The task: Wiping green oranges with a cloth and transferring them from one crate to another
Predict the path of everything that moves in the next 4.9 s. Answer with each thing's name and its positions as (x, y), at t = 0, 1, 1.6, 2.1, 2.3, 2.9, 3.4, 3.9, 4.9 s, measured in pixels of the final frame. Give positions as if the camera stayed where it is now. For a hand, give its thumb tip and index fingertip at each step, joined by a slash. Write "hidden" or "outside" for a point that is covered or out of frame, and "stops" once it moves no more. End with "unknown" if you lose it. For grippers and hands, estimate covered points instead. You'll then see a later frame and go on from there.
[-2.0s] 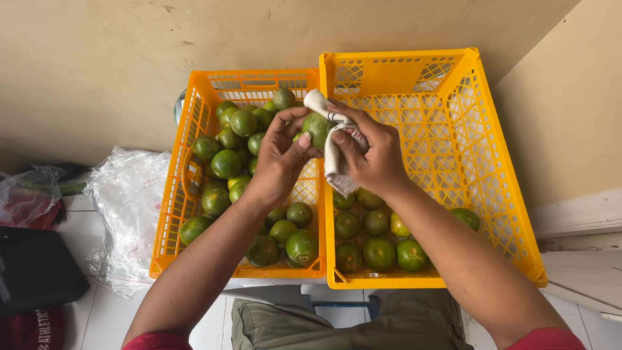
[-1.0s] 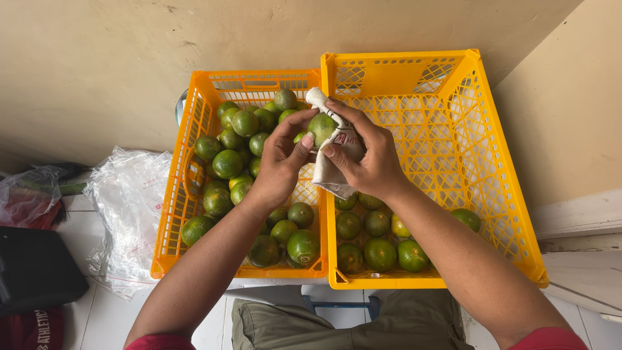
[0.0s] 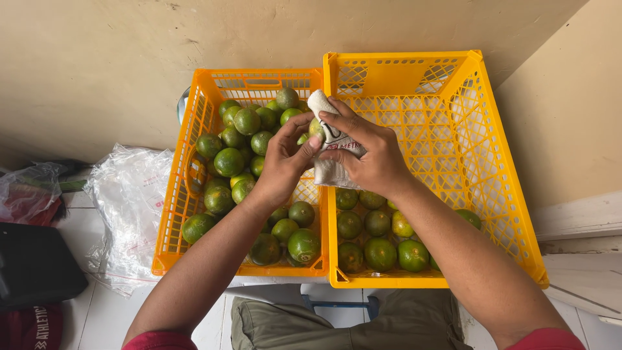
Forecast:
white cloth with printed lettering: (335, 142) (341, 148) (342, 149) (339, 155) (339, 148) (339, 140) stops
left hand: (315, 136)/(318, 115) (300, 128)/(324, 130) (323, 143)/(317, 120) (325, 145)/(313, 109) (312, 133)/(315, 109) (309, 133)/(315, 108) (307, 131)/(314, 110) (314, 135)/(313, 108) (316, 139)/(312, 103)
right hand: (321, 153)/(321, 112) (338, 134)/(331, 112) (330, 137)/(327, 101) (341, 129)/(331, 100) (323, 150)/(325, 102) (319, 153)/(323, 102) (320, 154)/(326, 105) (319, 154)/(325, 105) (320, 152)/(331, 100)

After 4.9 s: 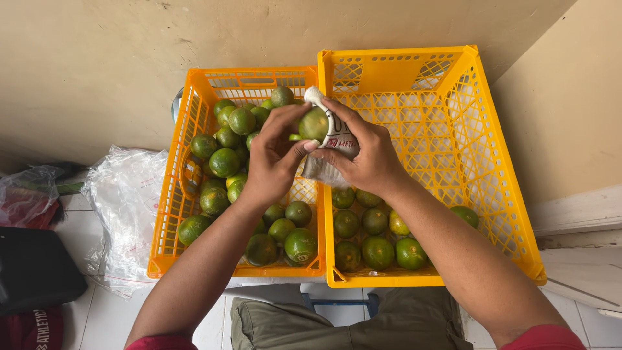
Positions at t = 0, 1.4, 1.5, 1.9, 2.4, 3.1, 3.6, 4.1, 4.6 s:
left hand: (310, 138)/(305, 102) (302, 131)/(308, 111) (316, 139)/(314, 108) (312, 137)/(314, 107) (303, 132)/(311, 108) (308, 135)/(310, 112) (305, 131)/(317, 112) (308, 134)/(315, 111) (315, 143)/(310, 117)
right hand: (314, 151)/(324, 98) (312, 153)/(317, 104) (311, 155)/(318, 105) (314, 158)/(314, 105) (312, 152)/(315, 106) (314, 157)/(312, 109) (313, 156)/(318, 103) (313, 157)/(313, 109) (313, 154)/(322, 99)

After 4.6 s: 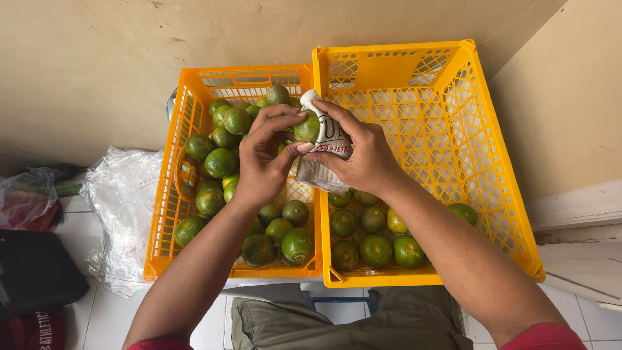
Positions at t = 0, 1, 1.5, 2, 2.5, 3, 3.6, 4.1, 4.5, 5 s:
green orange: (306, 126) (295, 148) (310, 131) (305, 134) (310, 129) (311, 125) (312, 129) stops
white cloth with printed lettering: (328, 142) (313, 151) (330, 143) (325, 140) (330, 142) (329, 148) (328, 150) (325, 152) (325, 142) (328, 148)
left hand: (309, 142)/(303, 115) (285, 125)/(307, 158) (312, 143)/(304, 115) (294, 130)/(308, 108) (310, 144)/(308, 112) (302, 137)/(296, 111) (303, 137)/(305, 111) (294, 131)/(304, 116) (312, 135)/(305, 117) (311, 146)/(315, 117)
right hand: (307, 153)/(315, 98) (302, 173)/(296, 117) (313, 158)/(318, 103) (308, 153)/(310, 102) (311, 155)/(321, 103) (309, 154)/(326, 102) (310, 159)/(322, 108) (305, 160)/(318, 110) (310, 149)/(322, 111) (309, 158)/(323, 109)

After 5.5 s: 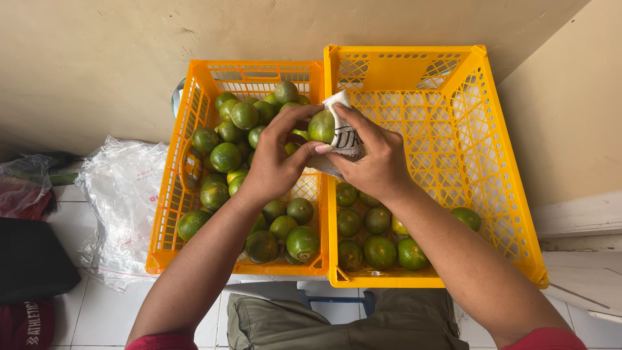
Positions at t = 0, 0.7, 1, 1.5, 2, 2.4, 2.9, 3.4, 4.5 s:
left hand: (329, 145)/(322, 108) (321, 133)/(319, 121) (323, 142)/(323, 108) (317, 129)/(316, 126) (327, 146)/(328, 114) (324, 134)/(318, 122) (320, 135)/(322, 111) (326, 148)/(318, 118) (320, 133)/(311, 107)

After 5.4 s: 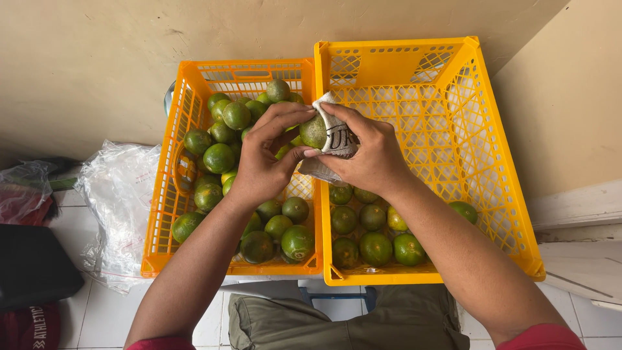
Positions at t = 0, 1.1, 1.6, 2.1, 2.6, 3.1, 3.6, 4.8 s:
green orange: (313, 130) (314, 126) (314, 130) (313, 129) (307, 129) (308, 124) (306, 126) (268, 97)
white cloth with printed lettering: (333, 139) (334, 136) (333, 138) (333, 139) (325, 141) (326, 138) (323, 137) (324, 129)
left hand: (316, 147)/(311, 114) (305, 123)/(306, 120) (318, 148)/(313, 110) (318, 145)/(310, 113) (309, 140)/(307, 106) (297, 126)/(302, 92) (305, 136)/(302, 117) (256, 102)/(254, 80)
right hand: (314, 152)/(323, 103) (319, 143)/(326, 101) (316, 148)/(322, 104) (312, 148)/(319, 102) (309, 153)/(311, 103) (317, 145)/(321, 101) (311, 153)/(317, 98) (328, 176)/(298, 175)

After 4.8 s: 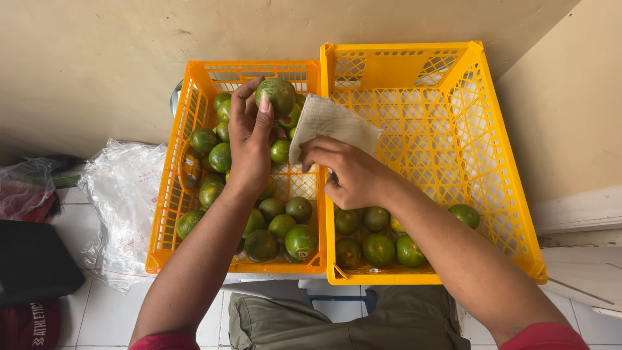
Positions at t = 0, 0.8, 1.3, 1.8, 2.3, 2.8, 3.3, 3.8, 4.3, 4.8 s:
green orange: (275, 97) (275, 98) (278, 100) (304, 114) (330, 131) (362, 144) (418, 174) (423, 190) stops
white cloth with printed lettering: (332, 128) (317, 126) (311, 142) (320, 151) (336, 134) stops
left hand: (264, 102)/(262, 80) (265, 101)/(263, 81) (269, 102)/(266, 82) (293, 115)/(298, 95) (320, 132)/(323, 113) (351, 169)/(348, 137) (377, 214)/(373, 188) (374, 212)/(370, 185) (372, 196)/(367, 175) (369, 190)/(368, 171)
right hand: (334, 176)/(303, 174) (311, 153)/(293, 159) (322, 151)/(328, 119) (333, 135)/(337, 117) (331, 132)/(327, 116) (357, 151)/(357, 128) (413, 175)/(415, 159) (421, 195)/(419, 179) (419, 187)/(424, 176) (423, 186)/(418, 175)

